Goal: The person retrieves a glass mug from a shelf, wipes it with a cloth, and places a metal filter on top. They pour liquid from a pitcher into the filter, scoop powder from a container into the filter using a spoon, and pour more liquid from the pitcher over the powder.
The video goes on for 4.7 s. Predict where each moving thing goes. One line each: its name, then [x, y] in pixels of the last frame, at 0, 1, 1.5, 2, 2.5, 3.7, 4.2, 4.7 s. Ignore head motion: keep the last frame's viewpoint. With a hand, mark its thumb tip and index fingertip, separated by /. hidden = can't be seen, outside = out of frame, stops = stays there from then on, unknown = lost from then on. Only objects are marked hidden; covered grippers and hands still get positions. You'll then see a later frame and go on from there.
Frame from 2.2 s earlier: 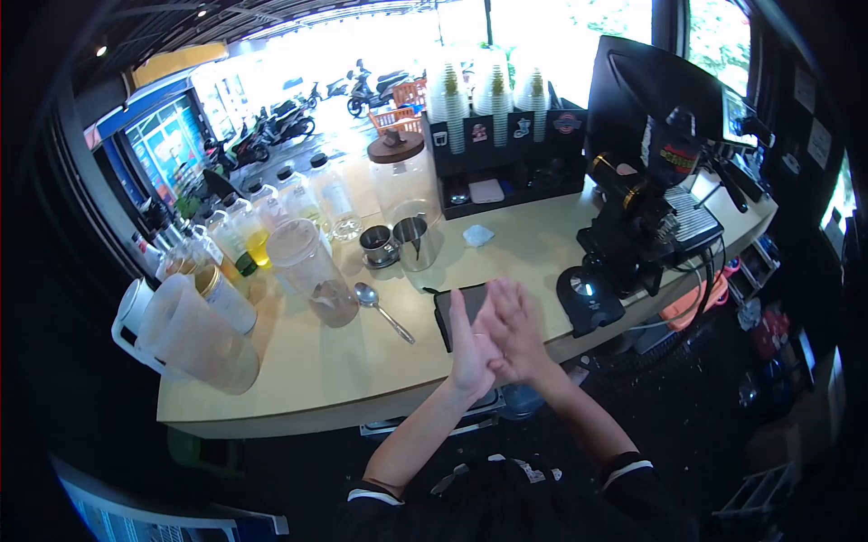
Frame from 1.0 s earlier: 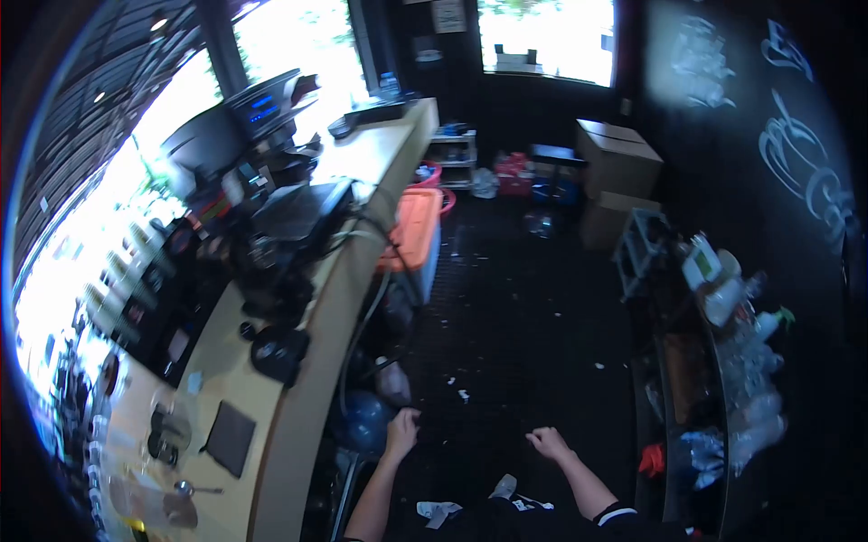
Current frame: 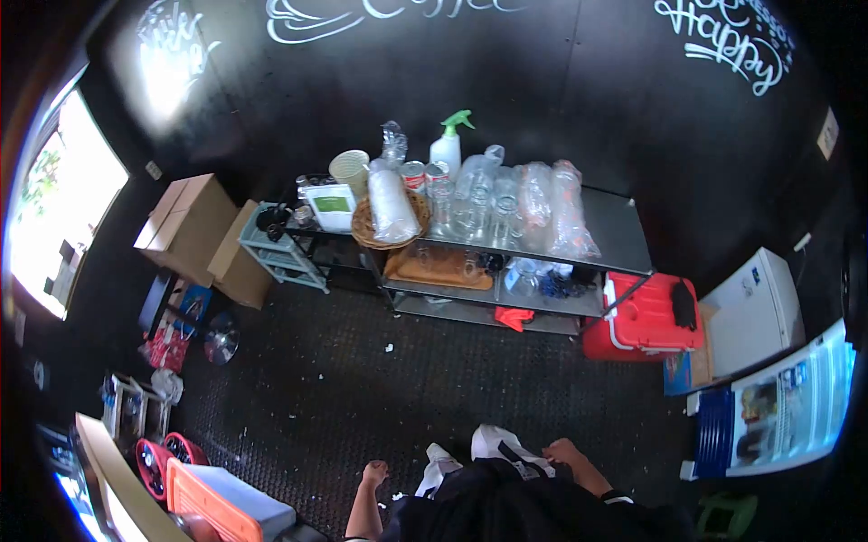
clear glass mug with handle: [505, 221] [505, 221] [511, 202] [517, 230] [550, 271] outside hidden hidden
left hand: [387, 458]/[389, 459] [490, 209]/[486, 196] [470, 221]/[470, 212] [450, 229]/[453, 221] [548, 265]/[567, 231] outside unknown
right hand: [543, 451]/[548, 456] [499, 211]/[504, 184] [509, 193]/[515, 170] [536, 210]/[538, 213] [582, 268]/[557, 260] outside unknown

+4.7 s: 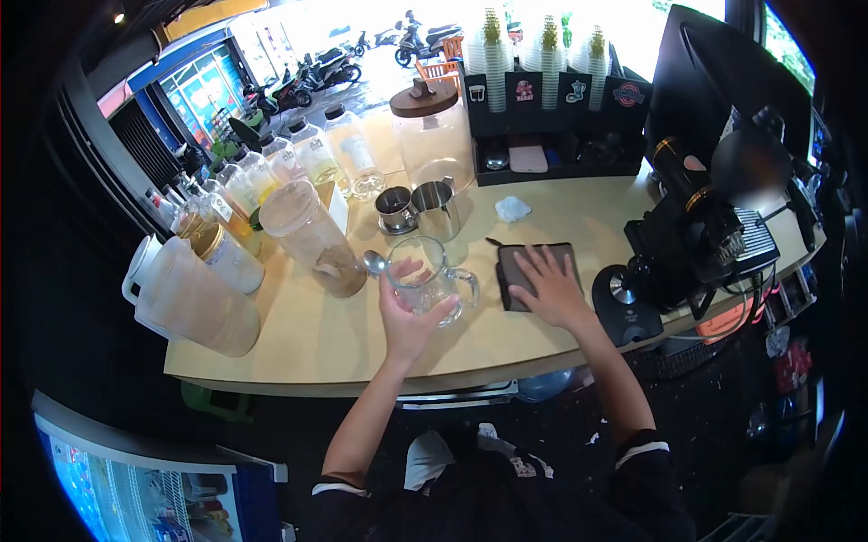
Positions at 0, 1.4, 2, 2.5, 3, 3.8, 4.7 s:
clear glass mug with handle: [425, 280] [452, 265] [462, 261] [441, 282] [444, 287] [447, 295] [432, 290]
small white wiping tissue: [511, 209] [498, 222] [489, 208] [442, 255] [501, 217] [497, 225] [433, 241]
left hand: [456, 299]/[410, 258] [390, 283]/[384, 266] [477, 298]/[452, 257] [459, 303]/[433, 262] unknown
right hand: [510, 289]/[518, 251] [499, 231]/[491, 221] [499, 223]/[482, 206] [470, 292]/[430, 274] [500, 236]/[480, 219] [499, 232]/[483, 220] [448, 287]/[424, 244]

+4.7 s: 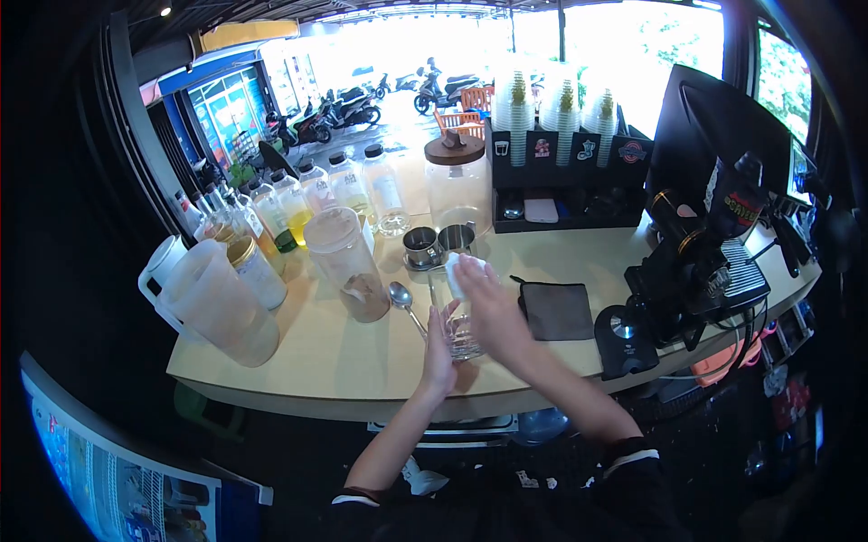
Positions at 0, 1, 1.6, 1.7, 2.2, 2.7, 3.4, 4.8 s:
small white wiping tissue: [462, 272] [449, 290] [461, 280] [468, 290] [472, 294] [448, 282] [444, 340] [455, 273]
left hand: [427, 305]/[458, 299] [424, 296]/[458, 287] [418, 308]/[461, 301] [423, 311]/[467, 303] [431, 323]/[455, 304] [459, 340]/[453, 301] [418, 308]/[449, 296] [431, 316]/[457, 305]
right hand: [473, 312]/[456, 272] [462, 319]/[440, 296] [478, 310]/[456, 291] [485, 304]/[469, 284] [473, 284]/[468, 283] [475, 277]/[465, 269] [475, 342]/[444, 326] [475, 284]/[456, 266]

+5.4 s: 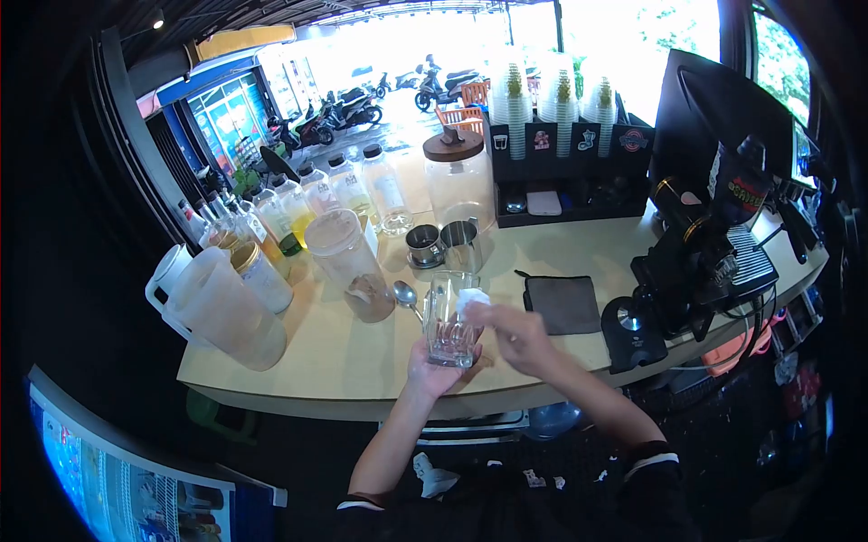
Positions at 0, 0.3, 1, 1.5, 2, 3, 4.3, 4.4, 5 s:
clear glass mug with handle: [453, 321] [463, 326] [454, 296] [454, 303] [459, 290] [457, 298] [448, 293] stops
small white wiping tissue: [472, 304] [488, 290] [463, 312] [483, 297] [515, 290] [558, 263] stops
left hand: [433, 323]/[455, 306] [444, 318]/[477, 311] [421, 304]/[461, 294] [437, 305]/[461, 298] [462, 298]/[435, 296] [464, 322]/[430, 287] [449, 318]/[416, 280] stops
right hand: [494, 316]/[470, 300] [487, 272]/[467, 269] [471, 336]/[444, 321] [482, 305]/[473, 273] [529, 289]/[522, 273] [454, 310]/[470, 246] [447, 237]/[418, 213] [441, 239]/[405, 225] [424, 252]/[437, 229]

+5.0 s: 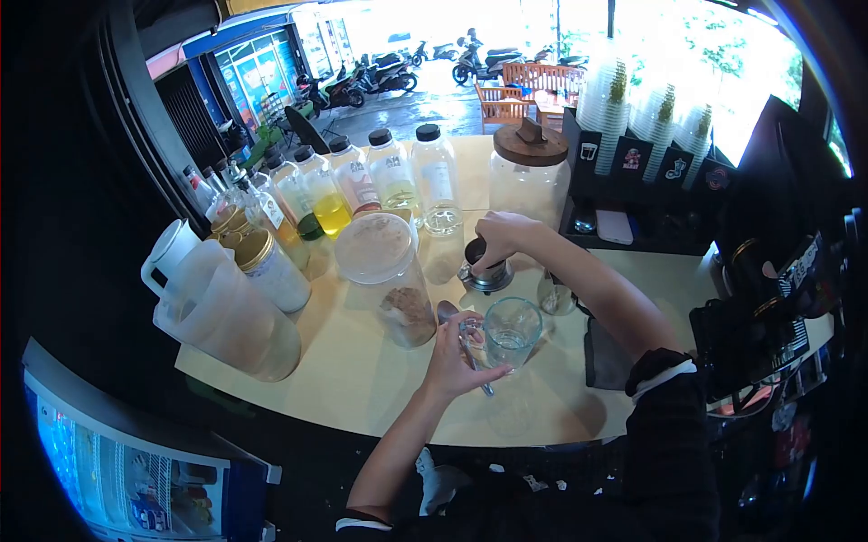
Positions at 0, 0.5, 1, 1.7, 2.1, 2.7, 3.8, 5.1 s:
clear glass mug with handle: [510, 335] [509, 336] [508, 348] stops
metal coffee drip filter: [486, 264] [500, 241] [518, 316] stops
stainless steel pitcher: [557, 294] [557, 294] [557, 294] [557, 294] [557, 294] [557, 294] [603, 270] [576, 245]
left hand: [508, 367]/[477, 312] [509, 367]/[476, 313] [511, 367]/[474, 315] [510, 367]/[476, 320] [510, 367]/[474, 322] [499, 357]/[459, 305] [509, 349]/[484, 286] [508, 352]/[486, 300]
right hand: [480, 272]/[496, 242] [489, 247]/[517, 210] [501, 324]/[547, 265] [482, 322]/[543, 286] [495, 305]/[549, 284] [587, 254]/[579, 241] [621, 233]/[624, 237] [584, 210]/[597, 210]

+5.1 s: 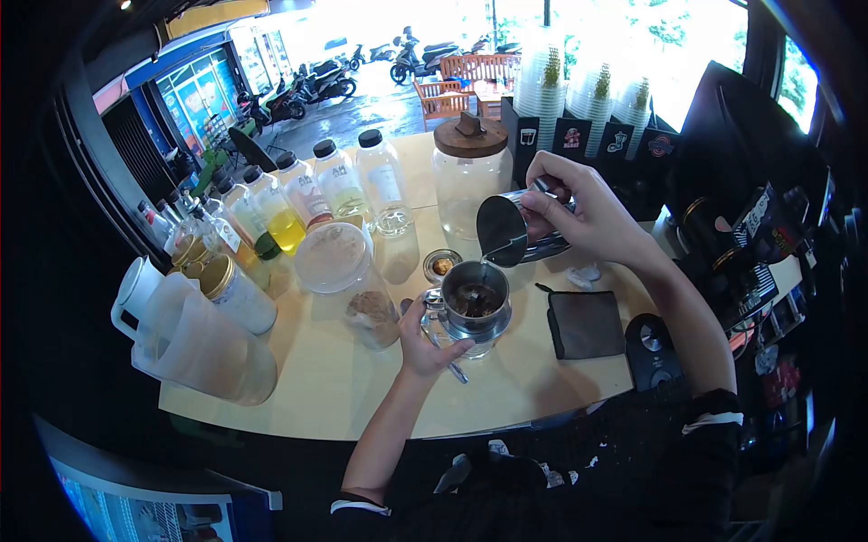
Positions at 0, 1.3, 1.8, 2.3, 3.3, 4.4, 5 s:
stainless steel pitcher: [519, 228] [500, 235] [503, 241] [522, 238] [498, 258] [538, 244] [546, 248]
left hand: [473, 337]/[445, 291] [474, 338]/[448, 292] [474, 338]/[447, 289] [474, 337]/[447, 291] [474, 338]/[447, 289] [473, 339]/[440, 285] [491, 327]/[420, 275]
right hand: [524, 193]/[537, 192] [502, 202]/[517, 193] [508, 210]/[522, 206] [524, 208]/[538, 207] [498, 227]/[518, 221] [549, 211]/[564, 214] [558, 213]/[571, 215]

